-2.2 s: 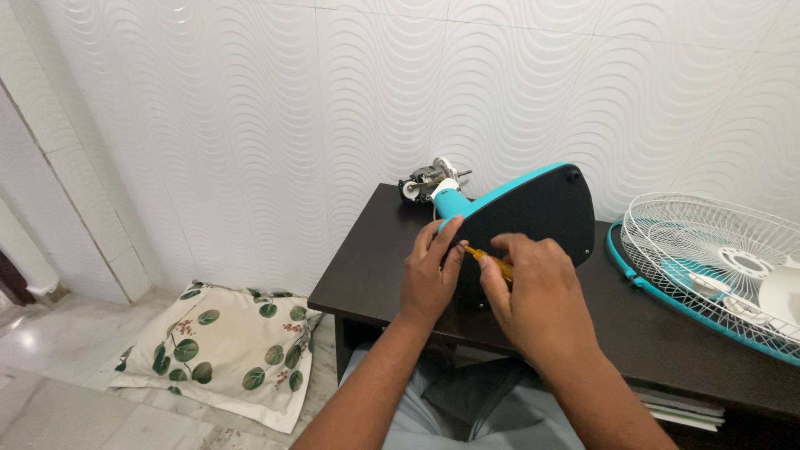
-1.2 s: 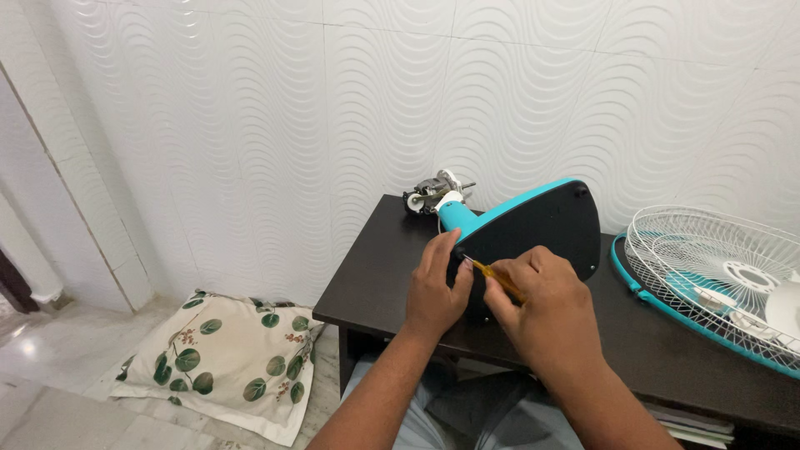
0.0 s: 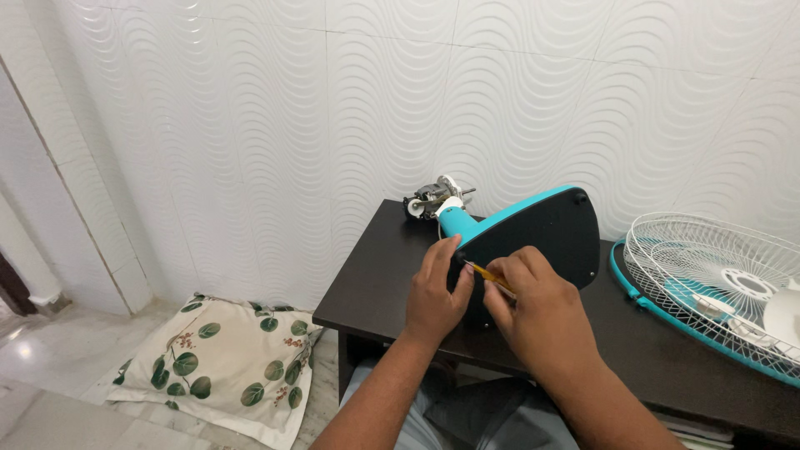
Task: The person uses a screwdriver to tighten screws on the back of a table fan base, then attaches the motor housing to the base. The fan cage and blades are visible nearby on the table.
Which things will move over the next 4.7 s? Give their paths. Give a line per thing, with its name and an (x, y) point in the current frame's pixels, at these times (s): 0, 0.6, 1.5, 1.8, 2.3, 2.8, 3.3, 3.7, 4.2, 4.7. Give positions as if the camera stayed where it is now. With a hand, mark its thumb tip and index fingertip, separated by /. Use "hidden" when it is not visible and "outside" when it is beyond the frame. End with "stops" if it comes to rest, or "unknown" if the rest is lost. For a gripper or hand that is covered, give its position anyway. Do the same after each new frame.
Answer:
yellow screwdriver: (491, 278) (491, 275) (484, 271) (481, 271) (477, 273) (491, 280) (475, 273) (485, 278) (473, 273) (476, 279)
left hand: (470, 266)/(457, 235) (479, 270)/(457, 234) (486, 279)/(451, 228) stops
right hand: (487, 285)/(496, 272) (488, 285)/(498, 271) (488, 290)/(495, 274) (484, 280)/(488, 280) (489, 301)/(486, 274) (488, 284)/(498, 270) (484, 293)/(480, 271) (479, 279)/(485, 286) (493, 304)/(483, 271) (481, 280)/(472, 286)

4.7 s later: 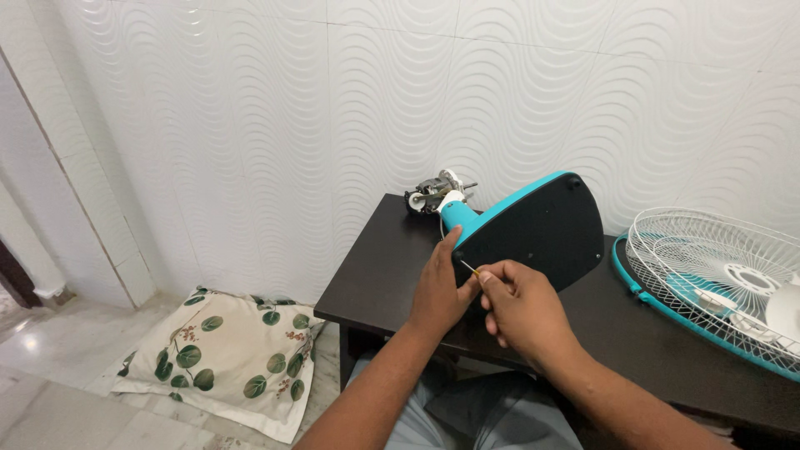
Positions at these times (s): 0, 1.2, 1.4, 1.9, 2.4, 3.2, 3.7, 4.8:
teal table fan base with motor: (514, 229) (512, 228) (514, 228) (509, 235) (456, 265) (404, 235) (406, 245) (429, 234)
yellow screwdriver: (478, 274) (469, 270) (471, 270) (504, 287) (626, 311) (605, 305) (597, 292) hidden
left hand: (487, 278)/(457, 227) (490, 273)/(457, 226) (485, 279)/(457, 226) (480, 276)/(451, 230) (404, 262)/(405, 222) (332, 230)/(346, 226) (331, 229)/(345, 229) (376, 213)/(345, 220)
right hand: (482, 275)/(474, 281) (478, 294)/(480, 273) (476, 282)/(476, 279) (508, 292)/(504, 290) (623, 319)/(631, 303) (595, 315)/(610, 299) (565, 310)/(584, 295) (575, 241)/(577, 240)

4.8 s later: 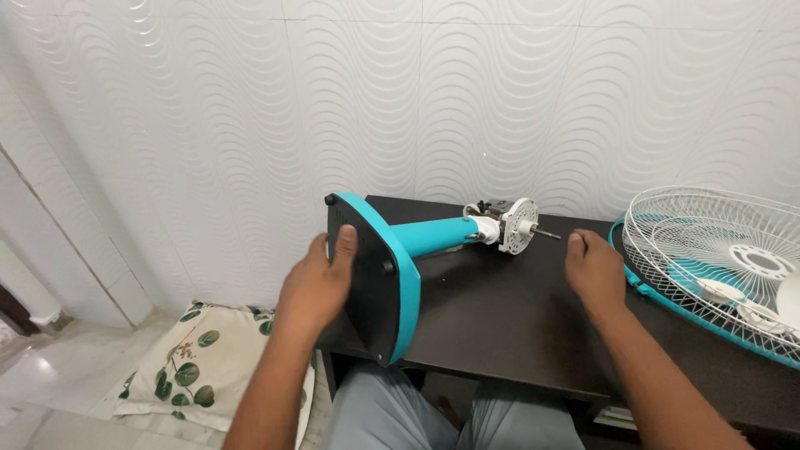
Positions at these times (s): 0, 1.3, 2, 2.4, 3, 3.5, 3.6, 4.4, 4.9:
teal table fan base with motor: (410, 245) (421, 221) (485, 221) (482, 214) (455, 206) (448, 209) (451, 212) (451, 218) (456, 220)
white plastic motor housing: (790, 304) (790, 304) (790, 304) outside outside outside outside outside (592, 318)
left hand: (348, 230)/(321, 238) (494, 256)/(496, 275) (496, 273)/(513, 275) (487, 272)/(509, 273) (452, 257)/(476, 255) (452, 261)/(476, 259) (454, 261)/(475, 260) (454, 273)/(477, 269) (459, 276)/(477, 274)
right hand: (574, 235)/(576, 233) (508, 329)/(514, 329) outside outside outside outside outside outside (663, 292)/(631, 305)

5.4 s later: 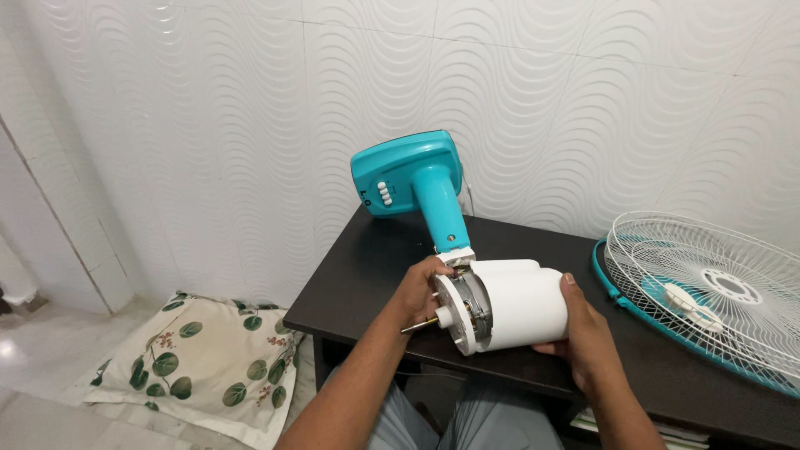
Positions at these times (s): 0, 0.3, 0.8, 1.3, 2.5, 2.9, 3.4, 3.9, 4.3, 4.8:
teal table fan base with motor: (435, 202) (433, 204) (422, 194) (434, 172) (434, 207) (432, 208) (396, 210) (393, 213) (368, 221) (337, 250)
white plastic motor housing: (520, 304) (507, 297) (503, 294) (507, 297) (504, 293) (504, 292) (511, 263) (512, 262) (506, 259) (496, 260)
left hand: (445, 271)/(460, 263) (449, 263)/(466, 264) (444, 245)/(467, 254) (447, 231)/(475, 248) (441, 243)/(457, 262) (452, 242)/(471, 259) (460, 248)/(446, 248) (465, 254)/(441, 264) (473, 311)/(476, 230) (472, 306)/(470, 233)
right hand: (569, 276)/(545, 296) (541, 284)/(554, 292) (540, 281)/(531, 283) (544, 280)/(536, 276) (510, 295)/(559, 278) (471, 327)/(550, 280) (518, 300)/(550, 262) (517, 290)/(548, 264) (524, 293)/(536, 262) (527, 290)/(527, 263)

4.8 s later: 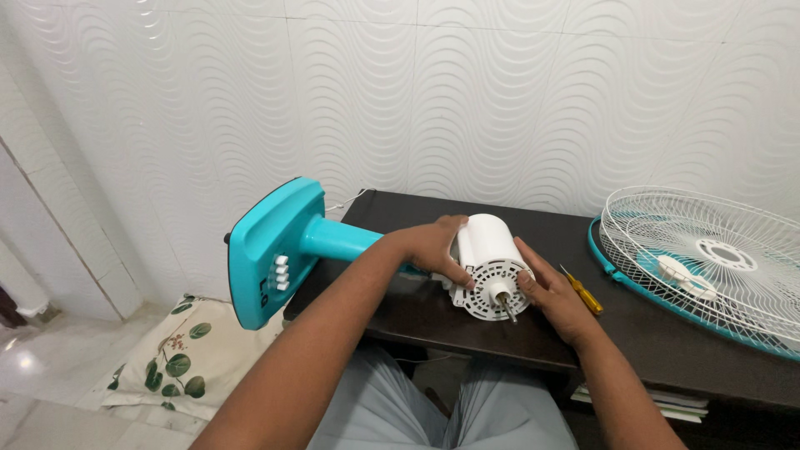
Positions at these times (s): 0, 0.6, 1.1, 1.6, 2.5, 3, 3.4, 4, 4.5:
teal table fan base with motor: (328, 241) (322, 247) (308, 266) (312, 269) (301, 261) (312, 208) (318, 254) (310, 268) (315, 272)
white plastic motor housing: (488, 243) (483, 242) (475, 239) (472, 244) (465, 233) (516, 257) (517, 303) stops
left hand: (464, 289)/(461, 217) (465, 291)/(453, 232) (458, 295)/(440, 230) (436, 319)/(438, 238) (419, 277)/(429, 253) (454, 250)/(454, 248) (456, 276)/(469, 279) (462, 277)/(469, 281) (479, 271)/(492, 219)
right hand: (517, 269)/(518, 243) (507, 282)/(514, 243) (510, 272)/(515, 247) (504, 275)/(510, 250) (504, 301)/(509, 251) (555, 286)/(539, 259) (581, 289)/(559, 241) (531, 281)/(553, 247) (532, 277)/(555, 248)

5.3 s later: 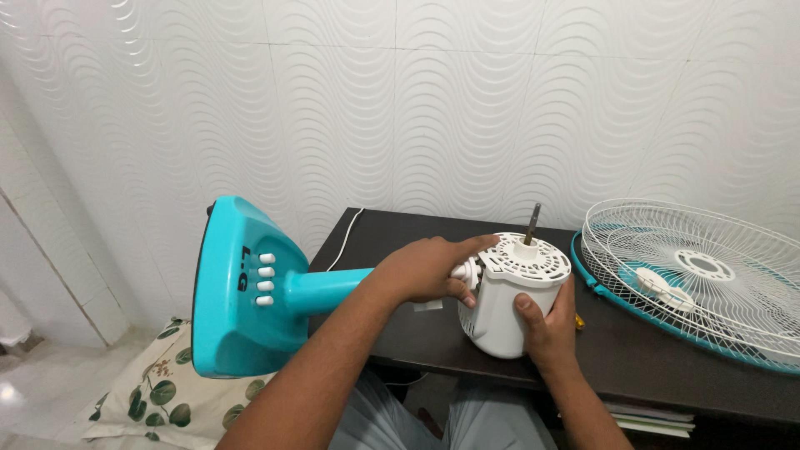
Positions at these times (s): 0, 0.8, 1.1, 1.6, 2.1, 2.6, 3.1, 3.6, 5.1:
teal table fan base with motor: (299, 294) (302, 308) (302, 310) (302, 308) (300, 308) (298, 305) (295, 305) (299, 315) (273, 323)
left hand: (472, 309)/(497, 234) (481, 319)/(476, 231) (495, 300)/(475, 248) (491, 257)/(478, 246) (470, 242)/(472, 245) (457, 241)/(465, 236) (472, 231)/(476, 250) (553, 291)/(496, 248) (466, 307)/(461, 272)
right hand: (523, 295)/(544, 262) (521, 295)/(545, 262) (524, 294)/(542, 262) (526, 294)/(544, 264) (483, 313)/(565, 255) (477, 301)/(566, 256) (488, 302)/(588, 264) (505, 300)/(539, 265) (500, 312)/(518, 275)

